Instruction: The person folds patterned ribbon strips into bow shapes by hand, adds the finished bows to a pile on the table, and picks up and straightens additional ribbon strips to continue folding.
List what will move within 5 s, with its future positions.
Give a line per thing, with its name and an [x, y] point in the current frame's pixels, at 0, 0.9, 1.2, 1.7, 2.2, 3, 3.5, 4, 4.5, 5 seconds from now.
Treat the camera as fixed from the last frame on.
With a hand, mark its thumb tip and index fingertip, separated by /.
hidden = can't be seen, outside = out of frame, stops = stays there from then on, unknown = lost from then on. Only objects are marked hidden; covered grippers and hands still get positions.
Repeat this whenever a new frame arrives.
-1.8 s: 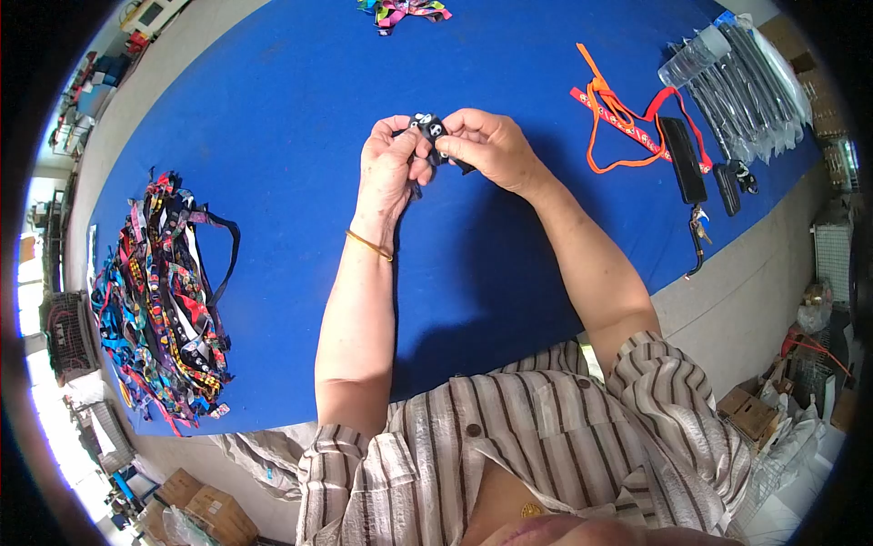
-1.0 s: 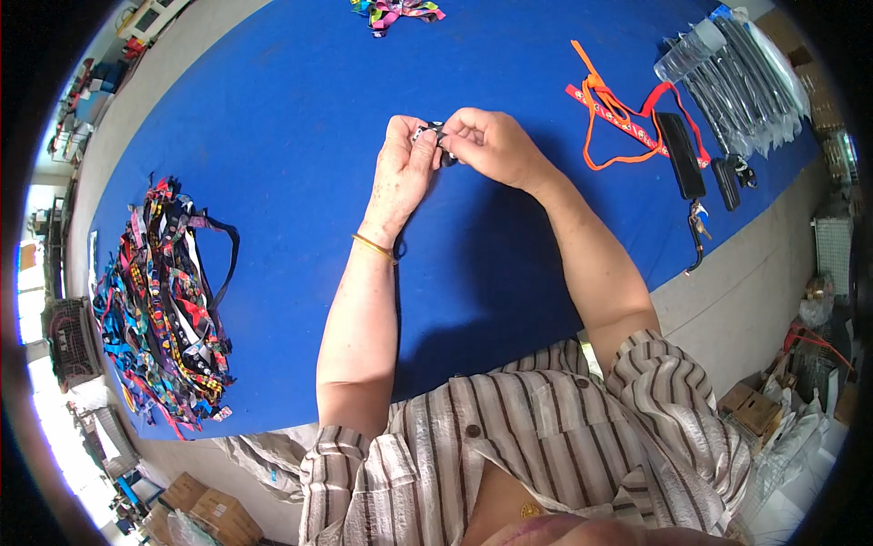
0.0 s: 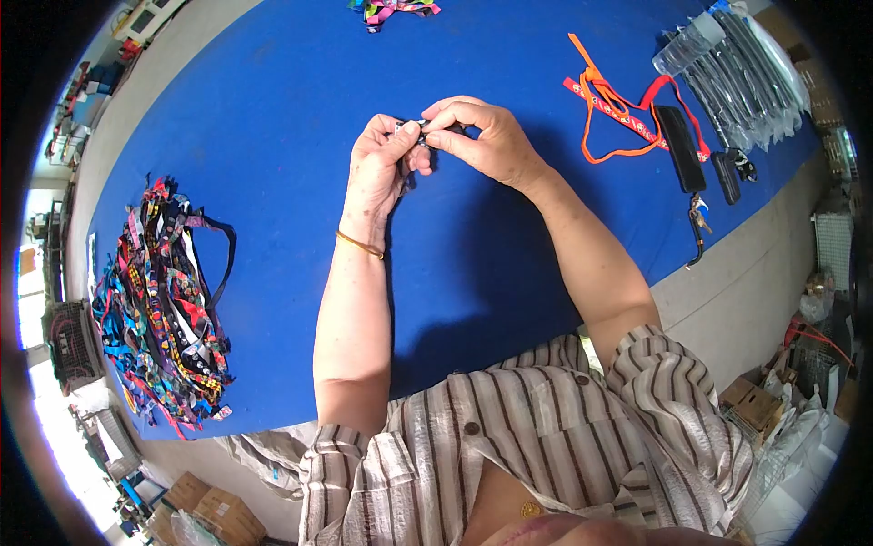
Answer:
black ribbon with white skull pattern: [420, 132] [428, 128] [432, 127] [449, 138] [449, 130] [446, 124] [437, 138] [435, 128] stops
left hand: [412, 123]/[405, 129] [433, 135]/[413, 143] [425, 137]/[413, 139] [440, 145]/[440, 143] [443, 140]/[435, 140] [420, 137]/[445, 126] [433, 131]/[420, 108] [428, 127]/[421, 109] [429, 130]/[424, 115] [434, 130]/[425, 114]
right hand: [433, 140]/[433, 131] [443, 136]/[433, 118] [434, 136]/[427, 123] [447, 122]/[446, 139] [453, 109]/[452, 116] [452, 105]/[455, 105] [437, 117]/[440, 121] [447, 118]/[439, 118] [448, 124]/[444, 124] [457, 112]/[456, 108]

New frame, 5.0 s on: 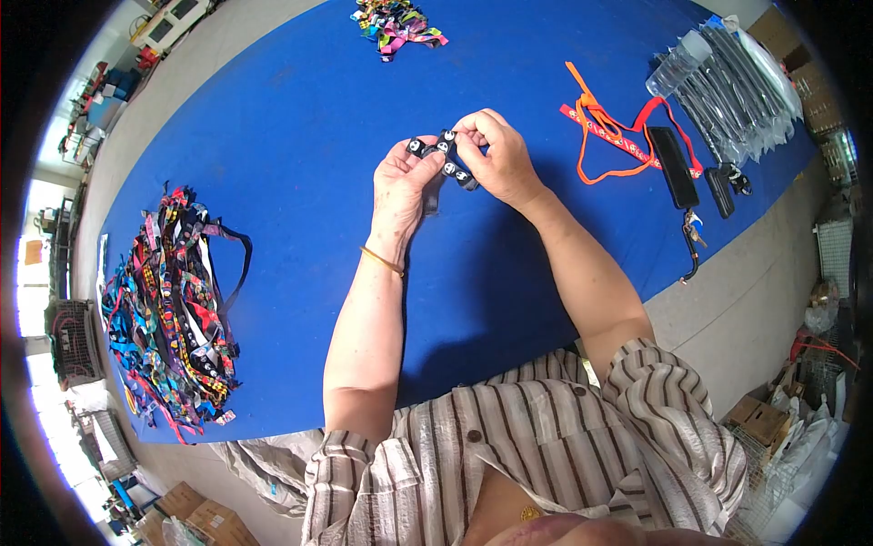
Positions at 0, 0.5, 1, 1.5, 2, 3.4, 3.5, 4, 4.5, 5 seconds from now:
black ribbon with white skull pattern: [445, 154] [444, 155] [433, 147] [433, 144] [439, 149] [440, 145] [443, 138] [438, 152] [442, 157] [457, 170]
left hand: [440, 153]/[433, 139] [431, 146]/[431, 142] [406, 142]/[415, 147] [429, 146]/[420, 149] [432, 151]/[421, 153] [435, 151]/[422, 150] [424, 147]/[412, 144] [426, 147]/[439, 144] [419, 145]/[442, 145] [452, 158]/[455, 160]
right hand: [461, 137]/[460, 133] [448, 143]/[449, 141] [453, 130]/[453, 132] [450, 139]/[447, 139] [455, 138]/[452, 143] [449, 144]/[453, 147] [454, 136]/[462, 142] [451, 140]/[437, 143] [446, 145]/[446, 142] [451, 139]/[454, 145]

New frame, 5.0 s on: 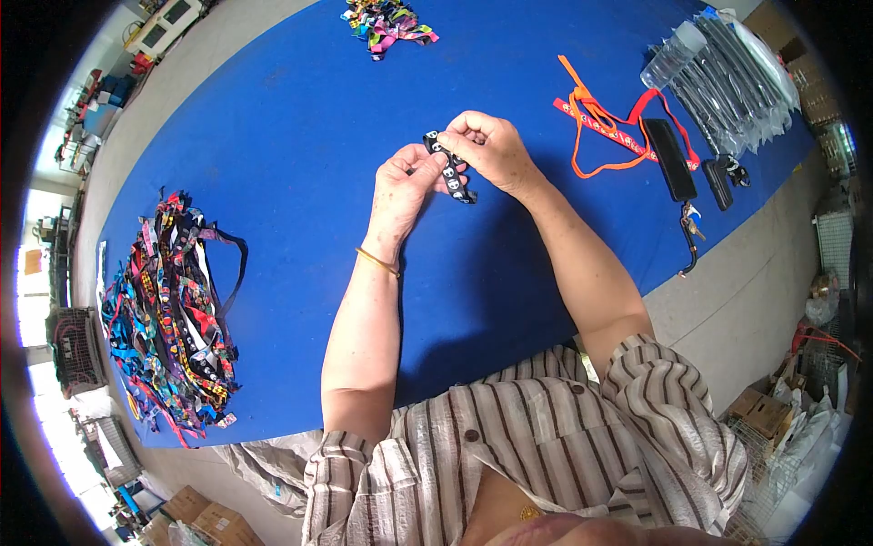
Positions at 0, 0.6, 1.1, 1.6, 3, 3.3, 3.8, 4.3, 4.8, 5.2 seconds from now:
black ribbon with white skull pattern: [449, 168] [435, 150] [435, 151] [439, 145] [433, 155] [426, 150] [423, 146] [427, 147] stops
left hand: [443, 156]/[447, 157] [420, 143]/[425, 149] [420, 143]/[428, 148] [419, 148]/[429, 145] [404, 140]/[415, 138] [400, 136]/[413, 144] [394, 134]/[417, 153] [396, 133]/[422, 156] [404, 142]/[422, 151] [404, 137]/[422, 144]
right hand: [442, 137]/[446, 142] [458, 132]/[445, 114] [456, 137]/[440, 121] [459, 130]/[448, 115] [450, 136]/[436, 127] [445, 140]/[434, 142] [446, 129]/[432, 139] [449, 134]/[427, 128] [443, 142]/[430, 138] [442, 141]/[429, 138]

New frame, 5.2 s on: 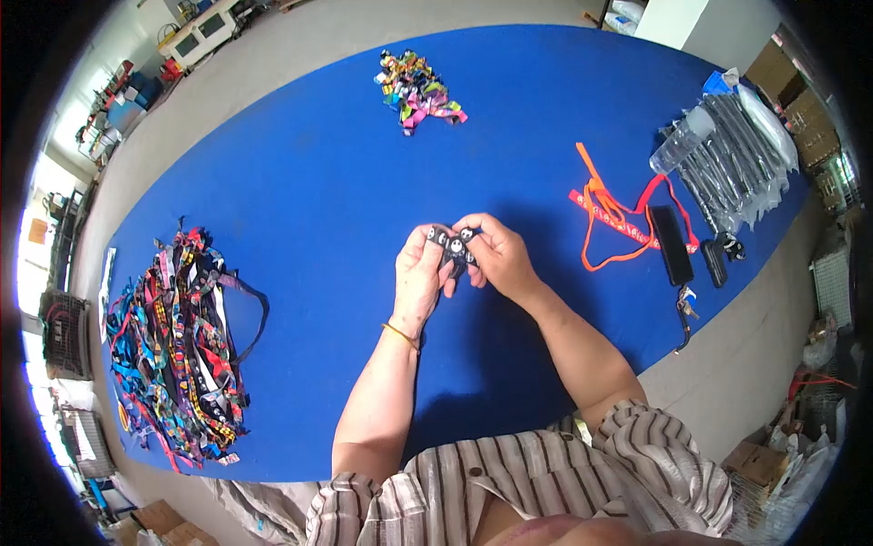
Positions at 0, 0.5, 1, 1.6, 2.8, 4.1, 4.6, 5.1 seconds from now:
black ribbon with white skull pattern: [456, 246] [461, 243] [458, 234] [460, 237] [462, 241] [460, 246] [475, 256] [476, 258]
left hand: [436, 231]/[451, 238] [440, 225]/[456, 234] [429, 223]/[454, 233] [460, 238]/[463, 237] [465, 237]/[466, 240] [451, 232]/[458, 228] [471, 248]/[475, 245] [476, 251]/[475, 255]
right hand: [469, 236]/[458, 231] [475, 225]/[459, 234] [481, 214]/[459, 232] [473, 222]/[462, 236] [473, 227]/[475, 229] [483, 218]/[470, 220] [472, 234]/[474, 235] [473, 236]/[474, 239]

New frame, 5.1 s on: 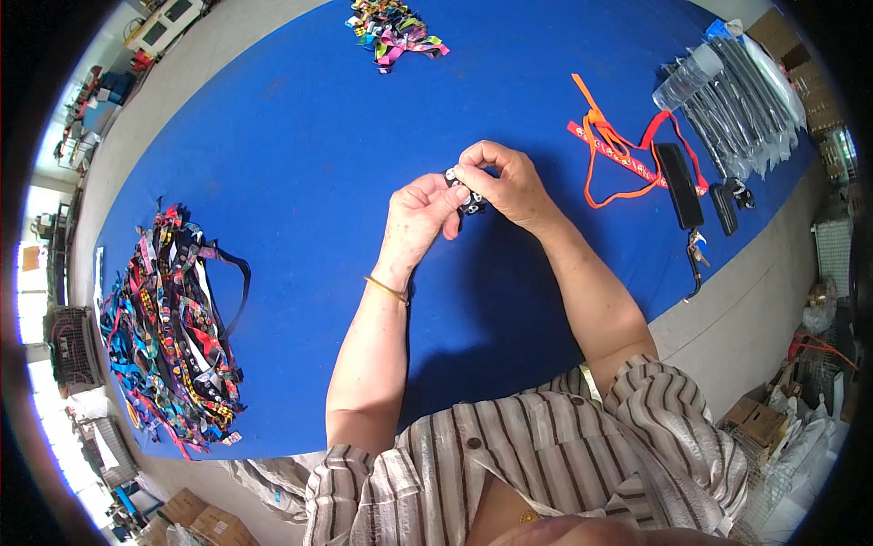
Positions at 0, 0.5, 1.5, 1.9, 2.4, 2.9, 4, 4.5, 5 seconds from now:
black ribbon with white skull pattern: [465, 195] [454, 185] [471, 190] [466, 182] [451, 168] stops
left hand: [464, 188]/[464, 192] [446, 176]/[446, 180] [456, 211]/[468, 183] stops
right hand: [460, 171]/[462, 174] [455, 170]/[458, 170] [481, 170]/[484, 159] [484, 166]/[485, 155] [471, 170]/[462, 163] stops

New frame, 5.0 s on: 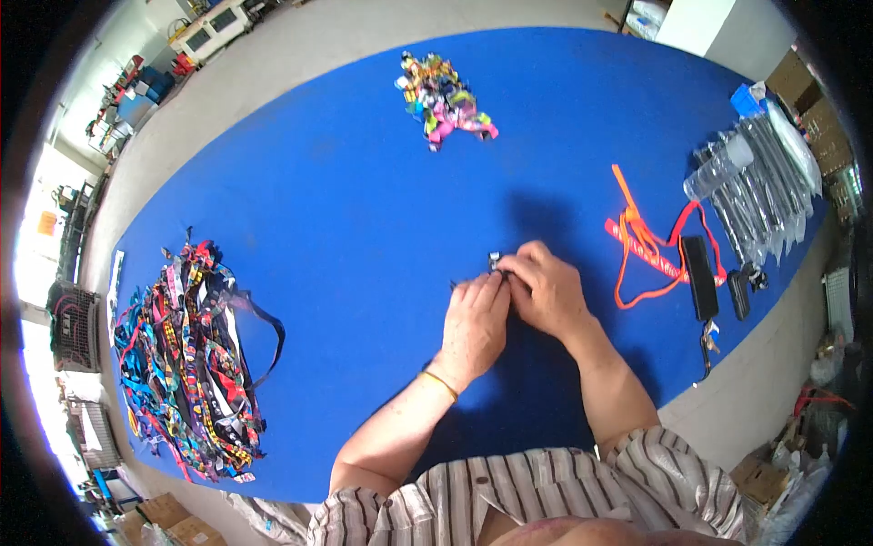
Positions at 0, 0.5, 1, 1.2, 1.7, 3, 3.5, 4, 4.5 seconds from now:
black ribbon with white skull pattern: [498, 265] [505, 278] [503, 279] [504, 276] [505, 277] [499, 275] [499, 253] [467, 152] [458, 127]
right hand: [515, 276]/[507, 265] [522, 255]/[521, 247] [494, 257]/[500, 254] [496, 254]/[502, 255] [517, 274]/[524, 266] [508, 276]/[515, 269] [502, 249]/[504, 241] [478, 142]/[479, 138] [462, 123]/[465, 116]

